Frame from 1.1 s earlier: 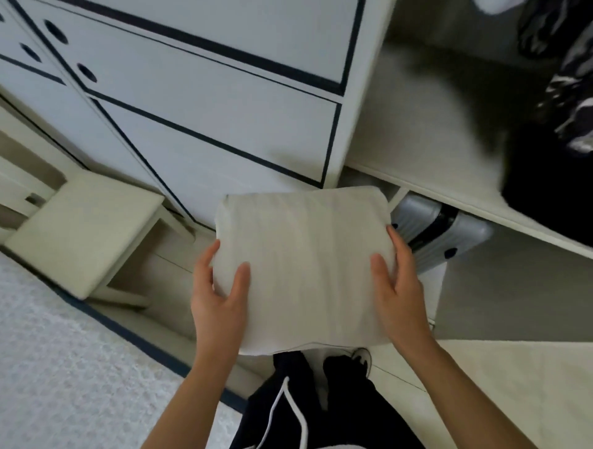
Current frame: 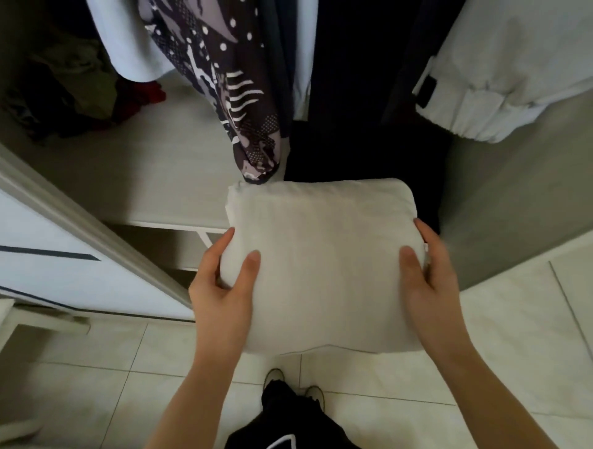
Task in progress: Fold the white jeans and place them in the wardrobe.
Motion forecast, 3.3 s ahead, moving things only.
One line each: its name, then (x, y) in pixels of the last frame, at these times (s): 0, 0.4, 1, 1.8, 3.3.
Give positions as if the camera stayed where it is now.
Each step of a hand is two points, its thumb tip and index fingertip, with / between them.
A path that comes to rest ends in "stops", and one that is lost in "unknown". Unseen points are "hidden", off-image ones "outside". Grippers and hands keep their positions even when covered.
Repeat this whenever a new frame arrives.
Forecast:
folded white jeans: (324, 266) (346, 208) (362, 145) (372, 171) (362, 172)
left hand: (253, 253)/(236, 229) (269, 183)/(256, 160) (305, 125)/(297, 106) (304, 163)/(290, 167) (301, 189)/(292, 197)
right hand: (407, 247)/(415, 219) (436, 189)/(446, 159) (432, 141)/(433, 134) (438, 155)/(435, 182) (426, 203)/(422, 209)

